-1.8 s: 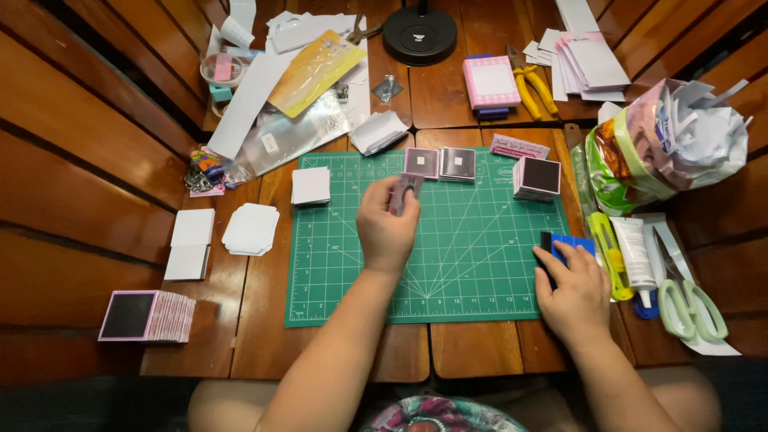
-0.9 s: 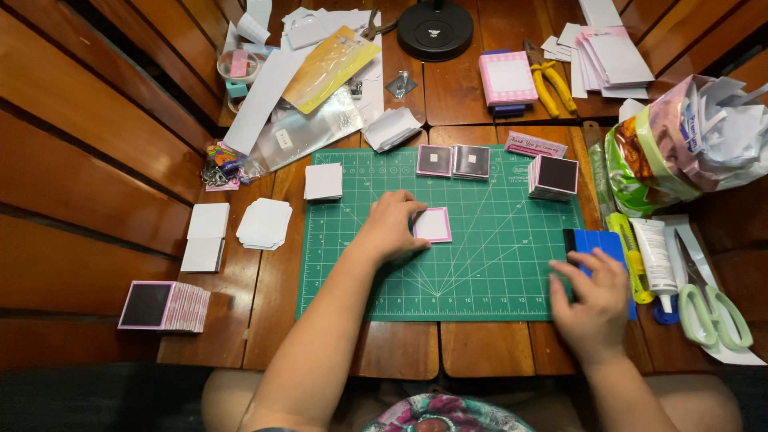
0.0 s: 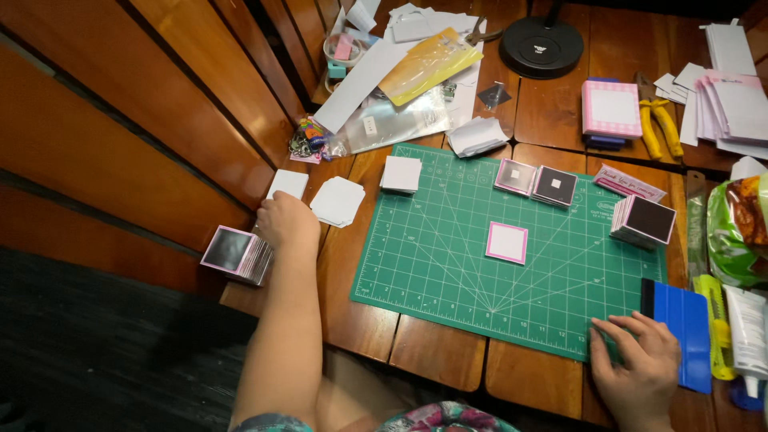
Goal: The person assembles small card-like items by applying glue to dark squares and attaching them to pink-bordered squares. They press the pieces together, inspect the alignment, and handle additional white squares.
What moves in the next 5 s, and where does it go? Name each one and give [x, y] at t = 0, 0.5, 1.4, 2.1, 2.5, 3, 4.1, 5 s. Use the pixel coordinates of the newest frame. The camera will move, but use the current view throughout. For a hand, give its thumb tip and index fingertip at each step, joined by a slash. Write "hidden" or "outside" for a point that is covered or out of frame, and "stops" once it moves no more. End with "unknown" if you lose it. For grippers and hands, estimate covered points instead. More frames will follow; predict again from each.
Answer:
dark magnet square: hidden hidden [414, 206] [550, 230] [554, 236] [556, 234] [566, 238] [572, 245]
left hand: [287, 208]/[281, 201] [284, 208]/[284, 207] [400, 197]/[402, 176] [525, 235]/[533, 231] [550, 251]/[551, 242] [551, 248]/[550, 245] [557, 251]/[556, 250] [568, 256]/[566, 258]
right hand: [593, 327]/[598, 323] [592, 330]/[597, 322] [560, 304]/[564, 290] [538, 254]/[556, 223] [541, 264]/[557, 235] [543, 262]/[558, 237] [552, 263]/[568, 239] [555, 270]/[574, 246]

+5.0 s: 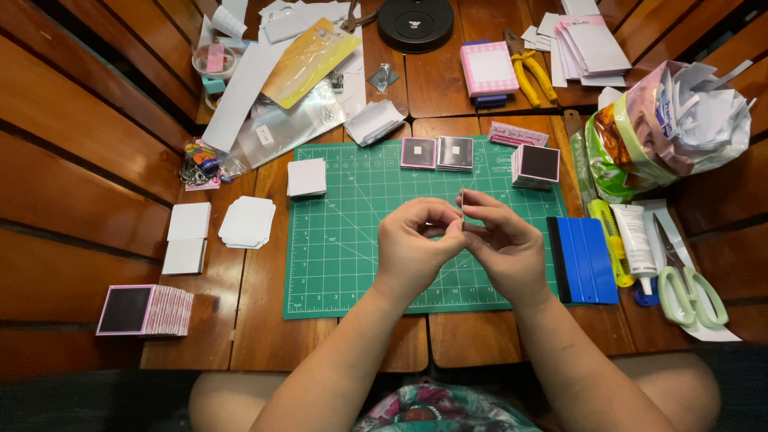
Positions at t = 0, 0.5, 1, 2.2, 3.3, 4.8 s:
dark magnet square: [462, 209] [467, 210] [467, 209] [462, 208] [463, 219] [476, 226]
left hand: [459, 221]/[458, 223] [465, 222]/[463, 219] [467, 223]/[464, 220] [463, 226]/[460, 224] [458, 228]/[459, 229] [352, 229]/[359, 229]
right hand: [455, 236]/[465, 209] [461, 238]/[470, 212] [462, 240]/[472, 213] [458, 238]/[464, 215] [453, 244]/[477, 197] [481, 251]/[497, 204]

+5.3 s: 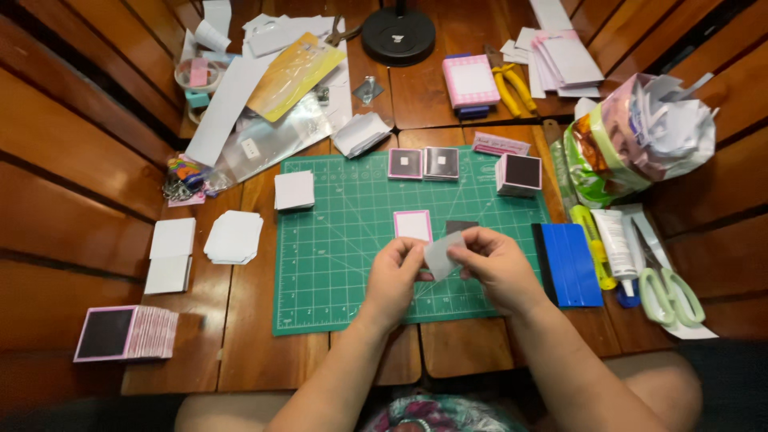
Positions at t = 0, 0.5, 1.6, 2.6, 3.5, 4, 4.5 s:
translucent backing film: [444, 254] [379, 176] [441, 158] [441, 158] hidden hidden hidden
B-7000 glue tube: [614, 244] [614, 244] [612, 238] [600, 256] [523, 251] [516, 243] [515, 242]
small white glue cap: [629, 288] [629, 288] hidden [534, 262] [460, 257] stops
left hand: [422, 245]/[427, 247] [390, 180]/[393, 178] [461, 252]/[456, 205] [506, 270]/[490, 230] [469, 264]/[469, 258] [464, 264]/[461, 258] [469, 269]/[460, 265]
right hand: [449, 248]/[451, 237] [467, 252]/[474, 230] [597, 259]/[619, 233] [570, 262]/[573, 239] [486, 250]/[493, 242] [480, 246]/[485, 240] [481, 247]/[485, 240]

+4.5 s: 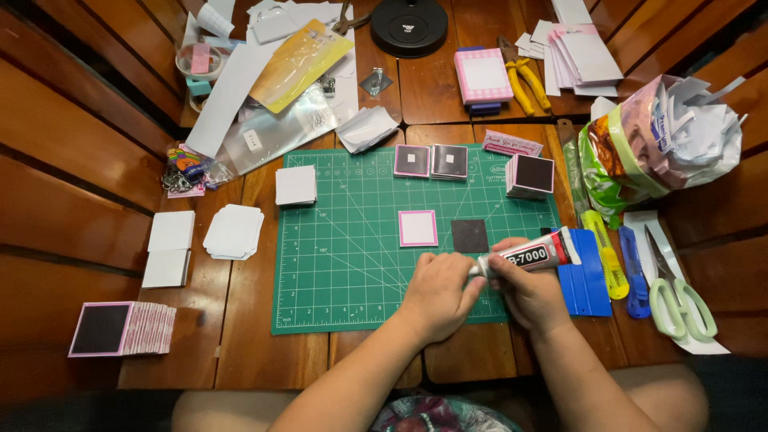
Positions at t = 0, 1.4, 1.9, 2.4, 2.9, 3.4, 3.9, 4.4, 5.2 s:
B-7000 glue tube: [532, 254] [541, 218] [506, 205] [503, 205] [505, 206] [509, 205] [511, 205] [517, 206] [528, 206]
small white glue cap: [474, 270] [442, 252] [451, 260] [450, 261] [450, 262] [468, 276] stops
left hand: [481, 280]/[472, 275] [445, 254]/[441, 267] [451, 275]/[444, 274] [449, 273]/[442, 274] [448, 273]/[443, 275] [459, 279]/[460, 279] stops
right hand: [493, 256]/[498, 248] [498, 213]/[506, 214] [467, 201]/[478, 202] [464, 199]/[474, 203] [466, 200]/[475, 204] [470, 198]/[479, 203] [472, 199]/[480, 203] [479, 198]/[489, 205] [489, 199]/[499, 206]

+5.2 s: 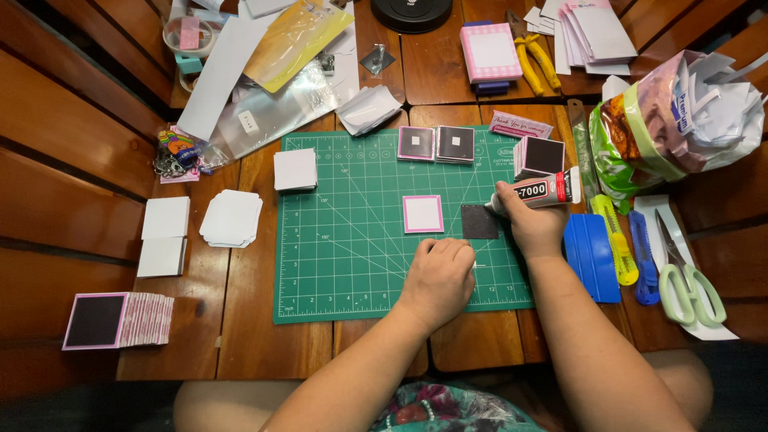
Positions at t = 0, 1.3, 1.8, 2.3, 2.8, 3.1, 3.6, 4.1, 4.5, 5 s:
B-7000 glue tube: [538, 191] [541, 191] [551, 193] [550, 192] [553, 195] [554, 202] [556, 213] [556, 220] [562, 220] [524, 195]
right hand: [497, 183]/[507, 190] [503, 182]/[513, 189] [513, 183]/[525, 190] [510, 184]/[524, 188] [512, 187]/[530, 190] [512, 192]/[525, 198] [511, 202]/[526, 211] [514, 211]/[526, 218] [513, 209]/[528, 216] [482, 186]/[497, 191]

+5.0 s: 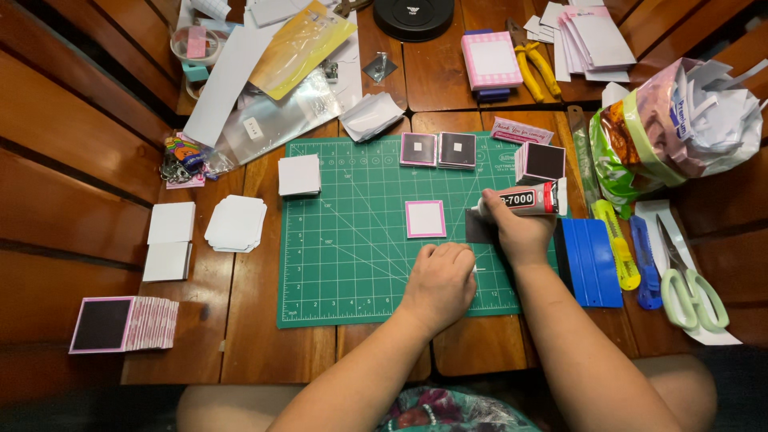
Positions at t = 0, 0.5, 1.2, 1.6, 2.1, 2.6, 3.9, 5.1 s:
B-7000 glue tube: [524, 199] [519, 201] [520, 210] [521, 216] [523, 224] [526, 226] [554, 230] [531, 205]
right hand: [483, 190]/[498, 196] [478, 193]/[495, 200] [478, 203]/[492, 210] [480, 209]/[491, 216] [479, 217]/[489, 220] [484, 219]/[495, 224] [510, 221]/[530, 230] [491, 198]/[504, 207]

